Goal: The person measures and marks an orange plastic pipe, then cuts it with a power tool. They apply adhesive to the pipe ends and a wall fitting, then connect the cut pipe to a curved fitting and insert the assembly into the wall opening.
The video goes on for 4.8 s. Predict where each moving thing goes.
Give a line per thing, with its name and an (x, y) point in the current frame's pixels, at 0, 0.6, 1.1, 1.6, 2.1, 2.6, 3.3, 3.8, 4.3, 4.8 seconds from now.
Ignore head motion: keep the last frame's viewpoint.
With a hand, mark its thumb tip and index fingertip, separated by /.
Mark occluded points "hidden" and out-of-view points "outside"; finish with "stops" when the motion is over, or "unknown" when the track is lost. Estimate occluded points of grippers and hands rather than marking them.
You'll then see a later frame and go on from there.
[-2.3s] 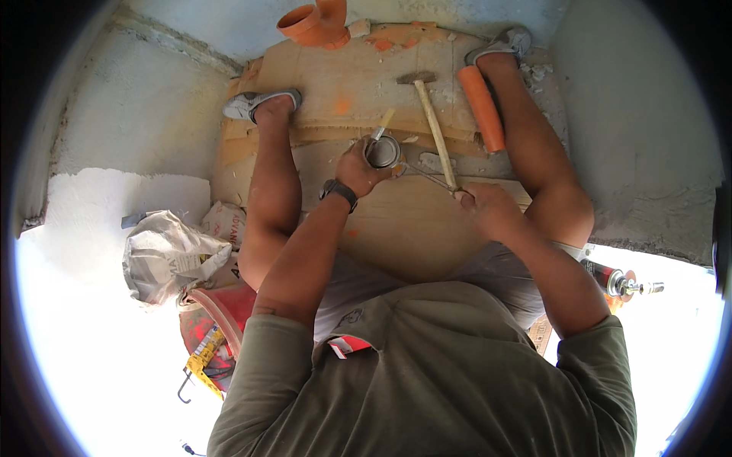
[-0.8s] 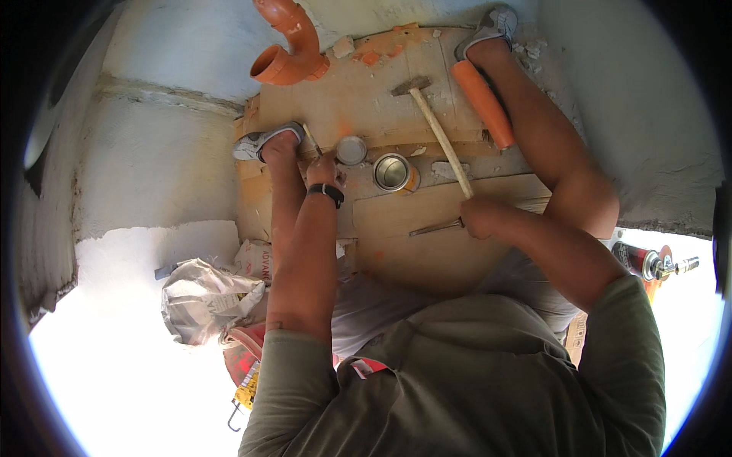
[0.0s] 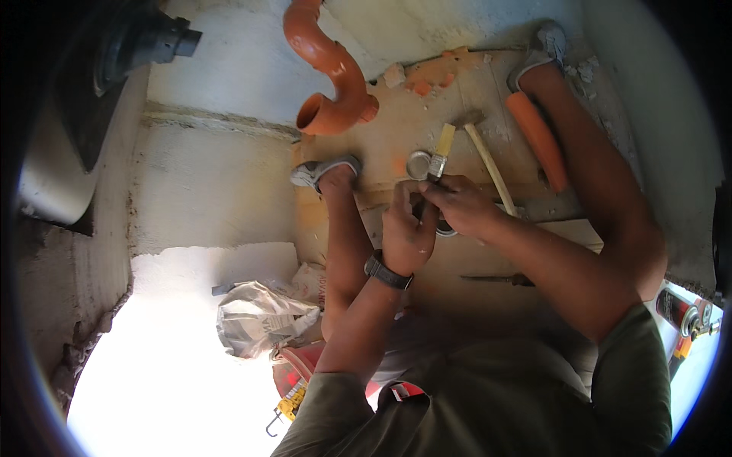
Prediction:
curved orange trap fitting: (343, 82) (340, 76) (345, 77) (348, 86) (380, 187) (403, 261) (403, 287) (415, 318) (420, 313) (413, 327)
short orange pipe: (304, 7) outside outside (311, 0) (394, 36) (478, 198) (489, 227) (467, 311) (480, 291) (483, 309)
small paintbrush: (437, 167) (514, 116) (505, 133) (488, 149) (494, 156) stops
left hand: (433, 203)/(425, 190) (335, 108)/(316, 102) (339, 105)/(324, 103) (331, 121)/(317, 113) (332, 262)/(310, 222) (325, 270)/(308, 248) (335, 275)/(301, 254) (432, 333)/(423, 298) (442, 332)/(431, 289) (435, 344)/(428, 296)
right hand: (421, 182)/(422, 193) (520, 131)/(526, 133) (510, 150)/(520, 150) (502, 167)/(504, 154) (470, 145)/(481, 86) (488, 206)/(477, 173) (492, 240)/(487, 207) (478, 304)/(466, 275) (488, 291)/(480, 263) (493, 310)/(479, 275)

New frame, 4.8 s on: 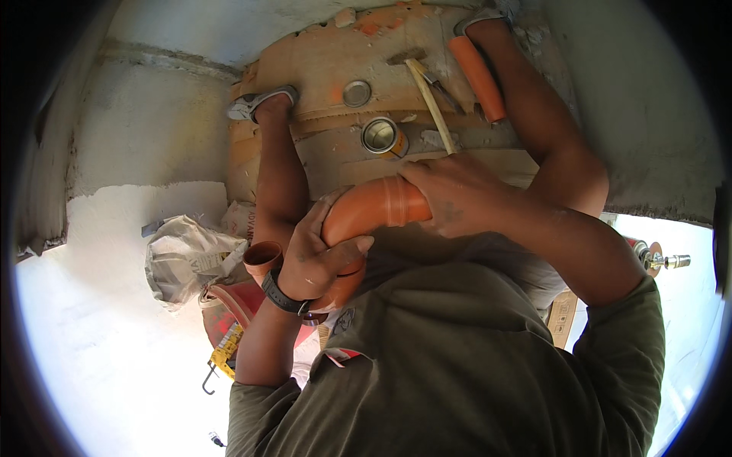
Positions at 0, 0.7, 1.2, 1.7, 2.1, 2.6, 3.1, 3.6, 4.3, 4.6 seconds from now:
curved orange trap fitting: (345, 223) (295, 207) (351, 185) (351, 195) stops
short orange pipe: (420, 200) (436, 143) (456, 142) (409, 174) (357, 166) (349, 157) (350, 156) (353, 161) (358, 154) (359, 151)
small paintbrush: (435, 82) (435, 82) (435, 82) (435, 82) (431, 79) (423, 73) (393, 102) (387, 115) (395, 113) (393, 110)
left hand: (370, 242)/(360, 197) (296, 193)/(304, 177) (324, 136)/(319, 146) (356, 163)/(339, 149) (353, 174)/(349, 166) (345, 164)/(337, 159) (349, 171)/(339, 161) (354, 174)/(342, 166) (350, 163)/(349, 160) (346, 159)/(348, 155)
right hand: (429, 216)/(414, 178) (430, 171)/(429, 123) (438, 157)/(452, 133) (416, 195)/(406, 154) (442, 97)/(445, 95) (446, 88)/(453, 83) (395, 86)/(407, 86) (388, 108)/(396, 107) (422, 92)/(425, 105) (426, 91)/(427, 105)

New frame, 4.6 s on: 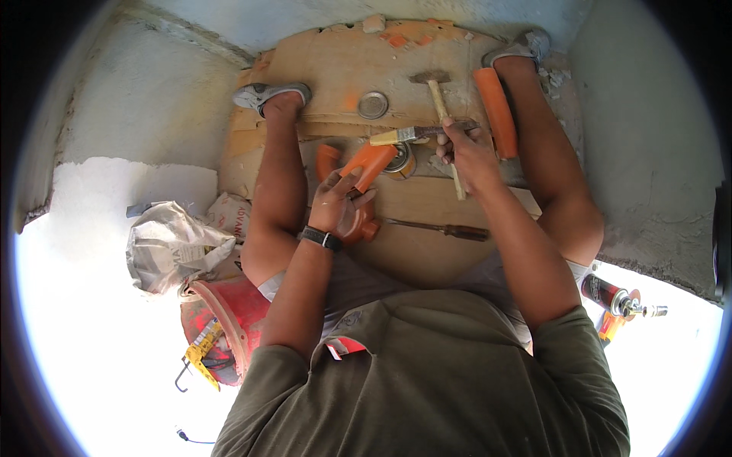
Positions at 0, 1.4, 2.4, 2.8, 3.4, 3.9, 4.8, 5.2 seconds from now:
short orange pipe: (367, 166) (352, 144) (352, 152) (339, 148) (356, 158) (362, 151) (366, 155) (354, 139)
small paintbrush: (414, 134) (416, 122) (404, 110) (417, 134) (409, 140) (418, 128) (412, 116) (414, 111)
left hand: (354, 172)/(355, 168) (336, 151)/(339, 142) (330, 156)/(339, 147) (330, 167)/(318, 149) (351, 180)/(337, 152) (361, 175)/(346, 150) (358, 178)/(353, 141) (352, 165)/(347, 139)
right hand: (448, 118)/(445, 132) (444, 100)/(445, 111) (438, 95)/(440, 105) (425, 128)/(430, 129) (412, 138)/(414, 134) (448, 112)/(443, 124) (446, 94)/(444, 107) (445, 95)/(443, 106)

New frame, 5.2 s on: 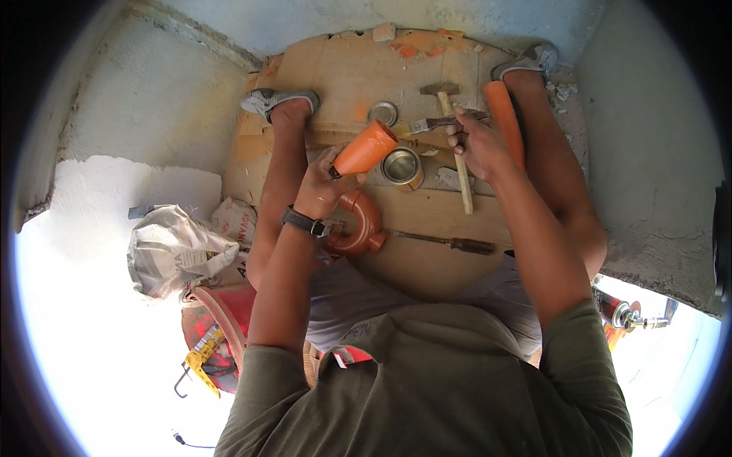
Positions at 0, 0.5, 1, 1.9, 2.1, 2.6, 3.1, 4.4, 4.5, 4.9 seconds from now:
small paintbrush: (427, 125) (419, 116) (427, 135) (422, 136) (419, 139) (421, 143) (431, 137) (417, 158) (421, 156) (452, 159)
left hand: (363, 177)/(357, 150) (367, 172)/(362, 163) (343, 161)/(369, 157) (379, 171)/(375, 165) (390, 177)/(361, 168) (383, 182)/(360, 164) (374, 187)/(354, 153) (357, 176)/(340, 150) stops
right hand: (456, 108)/(454, 119) (450, 98)/(447, 109) (463, 134)/(455, 136) (443, 131)/(436, 131) (437, 135)/(432, 135) (431, 140)/(429, 139) (408, 141)/(420, 139) (412, 152)/(416, 148) (418, 150)/(423, 147) (488, 145)/(481, 153)

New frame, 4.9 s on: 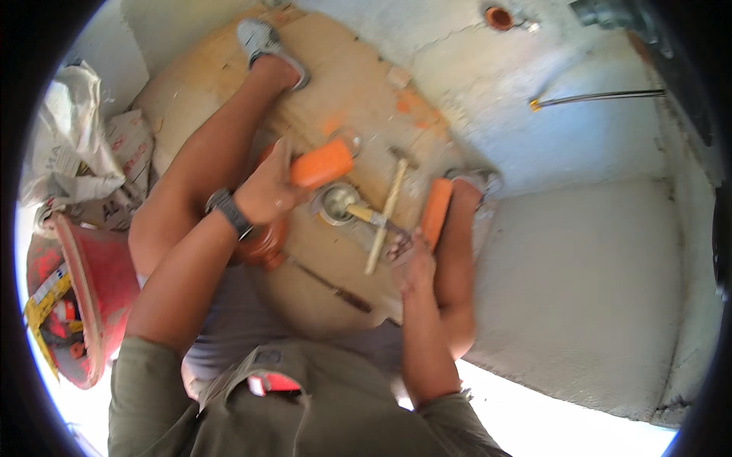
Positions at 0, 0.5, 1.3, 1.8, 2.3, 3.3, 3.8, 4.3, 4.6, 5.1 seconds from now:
short orange pipe: (321, 165) (327, 167) (341, 180) (337, 181) (340, 183) (342, 188) stops
small paintbrush: (380, 221) (515, 50) (504, 21) (514, 28) (490, 25) (496, 26) (504, 19) (503, 32) stops
left hand: (307, 192)/(300, 159) (313, 195)/(304, 159) (320, 205)/(313, 168) (317, 208)/(310, 170) (318, 210)/(310, 174) (321, 213)/(317, 175) stops
right hand: (418, 228)/(408, 230) (540, 74)/(532, 69) (507, 21)/(504, 20) (508, 36)/(510, 24) (493, 35)/(491, 27) (505, 39)/(496, 30) (500, 37)/(498, 26) (492, 52)/(492, 48) (490, 52)/(489, 45) (499, 49)/(497, 38)

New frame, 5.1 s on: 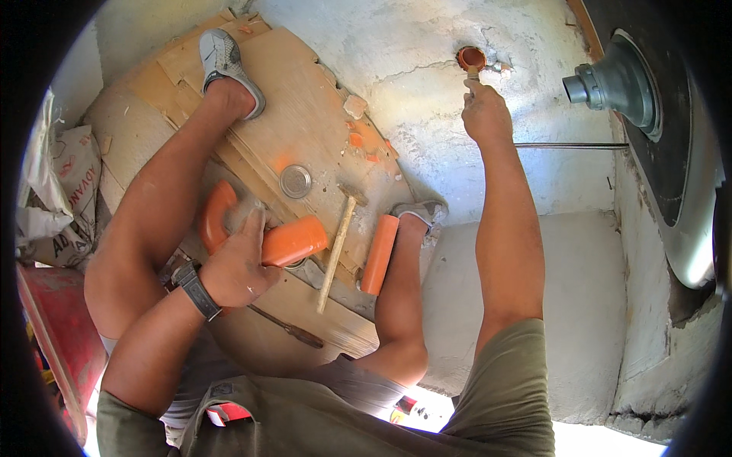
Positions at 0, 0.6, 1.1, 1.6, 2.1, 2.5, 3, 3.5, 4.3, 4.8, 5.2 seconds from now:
curved orange trap fitting: (213, 219) (213, 219) (213, 219) (213, 219) (213, 219) (213, 219) (213, 219) (213, 219) (213, 219) (213, 219) (212, 261)
short orange pipe: (294, 241) (297, 201) (387, 98) (448, 44) (447, 44) (451, 40) (455, 46) (452, 41) hidden hidden hidden
small paintbrush: (472, 75) (483, 156) (420, 217) (413, 193) (406, 198) (417, 186) (415, 206) (409, 200) (382, 200) (347, 200) (328, 241)
left hand: (273, 267)/(269, 226) (292, 233)/(280, 200) (412, 91)/(410, 84) (449, 52)/(436, 41) (449, 51)/(429, 39) (446, 47)/(429, 38) (466, 56)/(439, 39) (456, 47)/(420, 33) (401, 103)/(395, 89) (322, 116)/(320, 100) (200, 211)/(183, 194)
right hand: (465, 93)/(465, 80) (489, 173)/(486, 158) (440, 245)/(428, 229) (429, 223)/(414, 201) (423, 226)/(406, 205) (431, 216)/(418, 195) (430, 233)/(418, 215) (422, 228)/(412, 212) (398, 241)/(395, 219) (372, 224)/(376, 213) (363, 228)/(354, 221)

